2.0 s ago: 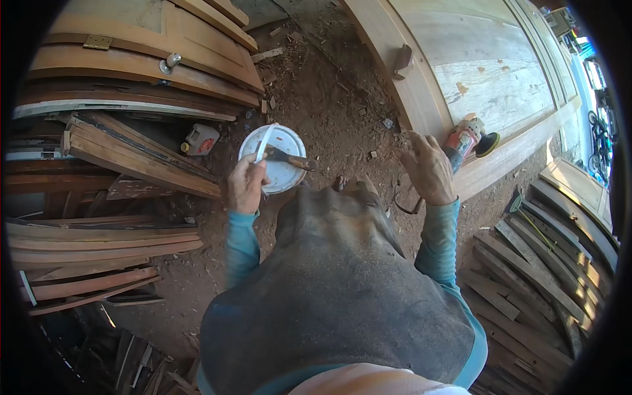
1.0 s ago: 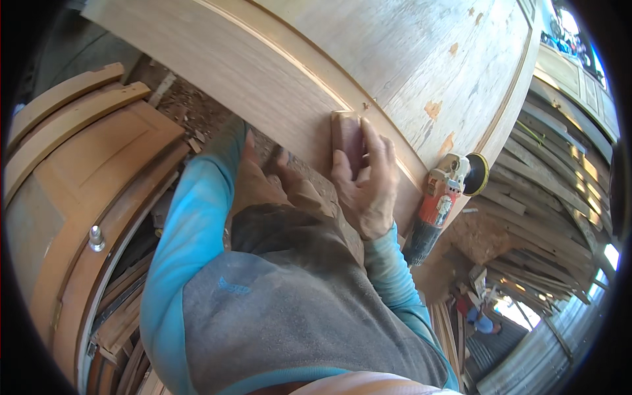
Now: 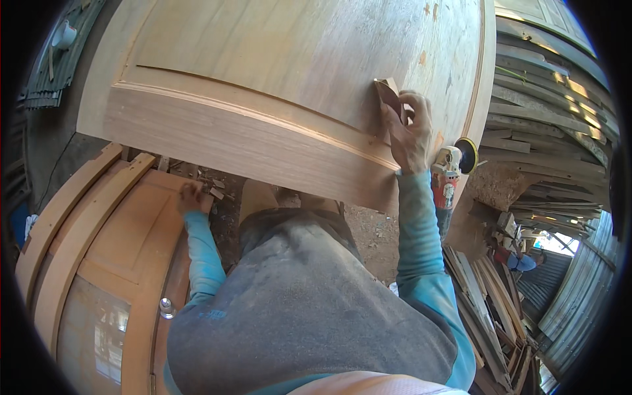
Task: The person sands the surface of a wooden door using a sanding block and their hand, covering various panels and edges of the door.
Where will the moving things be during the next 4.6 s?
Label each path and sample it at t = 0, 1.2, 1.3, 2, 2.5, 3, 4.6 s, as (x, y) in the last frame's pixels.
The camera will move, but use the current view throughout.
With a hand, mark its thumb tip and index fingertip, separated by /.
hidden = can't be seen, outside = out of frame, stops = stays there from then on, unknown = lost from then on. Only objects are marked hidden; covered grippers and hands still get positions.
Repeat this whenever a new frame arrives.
sandpaper-wrapped wooden sanding block: (390, 101) (376, 136) (372, 132) (375, 88) (392, 89) (403, 68) (360, 117)
left hand: (186, 185)/(189, 181) (372, 133)/(368, 110) (372, 131)/(369, 109) (125, 50)/(107, 51) (112, 51)/(94, 54) (271, 41)/(259, 22) (359, 121)/(347, 71)
right hand: (386, 110)/(400, 100) (365, 153)/(383, 129) (365, 151)/(382, 128) (377, 92)/(383, 82) (389, 87)/(399, 79) (418, 63)/(398, 56) (421, 116)/(376, 83)

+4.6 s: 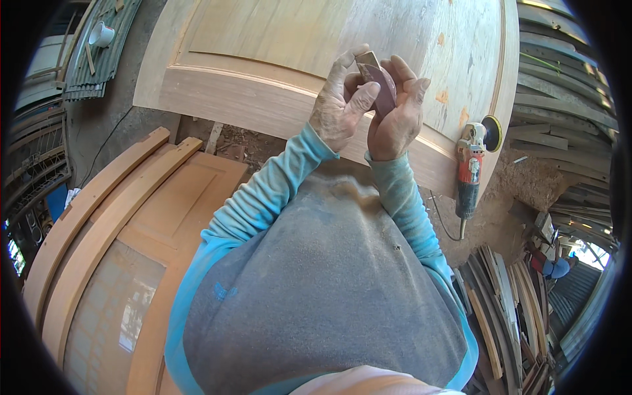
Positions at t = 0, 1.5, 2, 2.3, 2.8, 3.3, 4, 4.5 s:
sandpaper-wrapped wooden sanding block: (376, 85) (334, 113) (394, 87) (414, 21) outside outside (413, 4) (343, 16)
left hand: (376, 87)/(364, 49) (339, 118)/(347, 105) (246, 5)/outside outside/(164, 9) outside/(168, 13) outside/(168, 12) outside/(167, 5) (334, 31)/outside
right hand: (430, 83)/(393, 60) (340, 132)/(346, 108) (392, 93)/(403, 84) (409, 21)/(421, 19) outside outside outside (351, 25)/(351, 6)

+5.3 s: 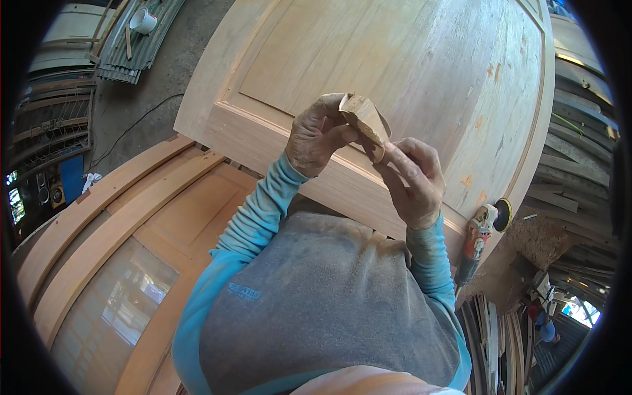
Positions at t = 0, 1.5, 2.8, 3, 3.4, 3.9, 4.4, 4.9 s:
sandpaper-wrapped wooden sanding block: (364, 125) (370, 139) (411, 16) (364, 101) (369, 72) (358, 60) (386, 38) (439, 146)
left hand: (352, 135)/(357, 101) (371, 138)/(378, 128) (214, 34)/(208, 44) (211, 37)/(204, 50) (213, 38)/(208, 50) (215, 34)/(209, 46) (214, 33)/(208, 43) (393, 102)/(384, 61)
right hand: (380, 165)/(387, 143) (369, 152)/(379, 139) (404, 12)/(421, 17) (360, 90)/(375, 90) (365, 68)/(381, 75) (355, 59)/(370, 64) (378, 33)/(395, 39) (433, 148)/(443, 152)

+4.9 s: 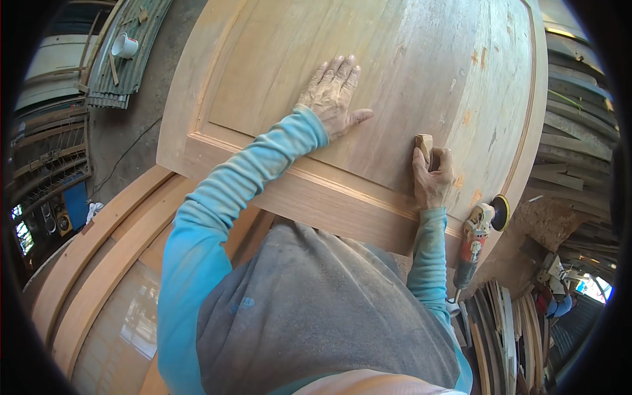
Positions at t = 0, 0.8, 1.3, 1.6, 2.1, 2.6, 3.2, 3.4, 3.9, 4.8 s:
sandpaper-wrapped wooden sanding block: (424, 149) (424, 148) (363, 158) (383, 16) (405, 15) (406, 72) (369, 60) outside outside (357, 29)
left hand: (368, 109)/(354, 66) (384, 83)/(363, 41) (325, 153)/(320, 118) (199, 66)/(178, 57) (196, 68)/(188, 70) (194, 72)/(191, 73) (198, 71)/(189, 72) (199, 67)/(188, 68) (203, 62)/(191, 64) (199, 67)/(189, 72)
right hand: (418, 152)/(429, 154) (419, 147)/(429, 153) (360, 160)/(372, 154) (375, 8)/(394, 17) (397, 10)/(416, 18) (398, 67)/(412, 75) (363, 58)/(379, 66) outside outside (351, 20)/(369, 29)

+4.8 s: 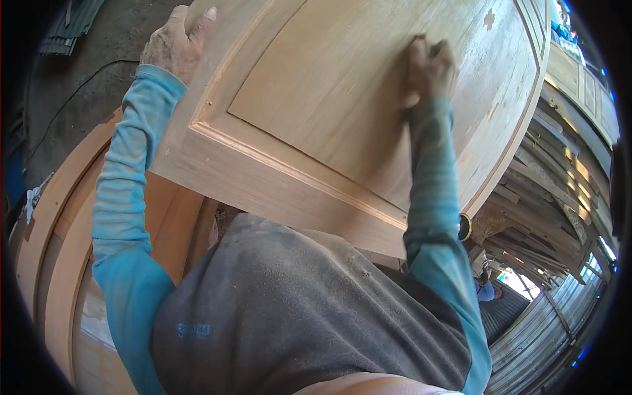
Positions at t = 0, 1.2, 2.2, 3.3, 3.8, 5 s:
sandpaper-wrapped wooden sanding block: (421, 47) hidden (435, 13) (468, 47) (464, 53) hidden
left hand: (212, 12)/(185, 14) (221, 4)/(197, 9) (221, 7)/(191, 8) (225, 6)/(200, 4) (222, 7)/(194, 8) (220, 10)/(186, 3)
right hand: (422, 38)/(429, 52) (477, 20)/(484, 30) (437, 6)/(443, 13) (464, 40)/(471, 48) (464, 46)/(470, 56) outside

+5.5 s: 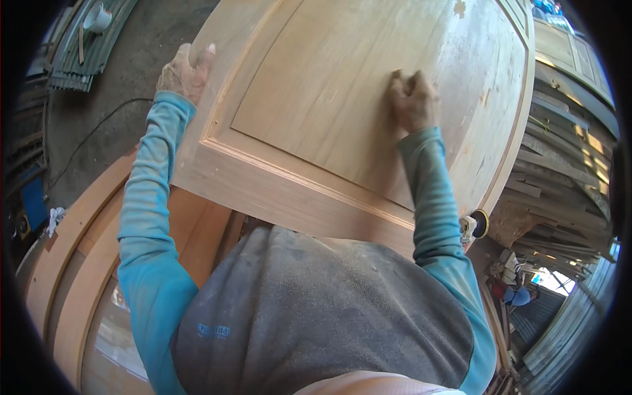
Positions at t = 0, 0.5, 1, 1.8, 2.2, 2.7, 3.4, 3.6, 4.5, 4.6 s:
sandpaper-wrapped wooden sanding block: (401, 83) (443, 181) (432, 183) (401, 177) (439, 61) (315, 47) outside (309, 21) (349, 18) outside
left hand: (214, 48)/(194, 47) (373, 144)/(376, 97) (420, 32)/outside (312, 109)/(297, 66) (197, 64)/(175, 65) (197, 70)/(181, 79) (201, 72)/(181, 79) (201, 74)/(180, 81) (200, 75)/(175, 83) (204, 68)/(180, 77)
right hand: (396, 83)/(408, 93) (438, 177)/(439, 183) (427, 181)/(434, 185) (400, 176)/(410, 178) (438, 57)/(442, 67) (312, 44)/(320, 40) (319, 10)/(321, 2) (309, 11)/(315, 7) (349, 13)/(354, 13) outside

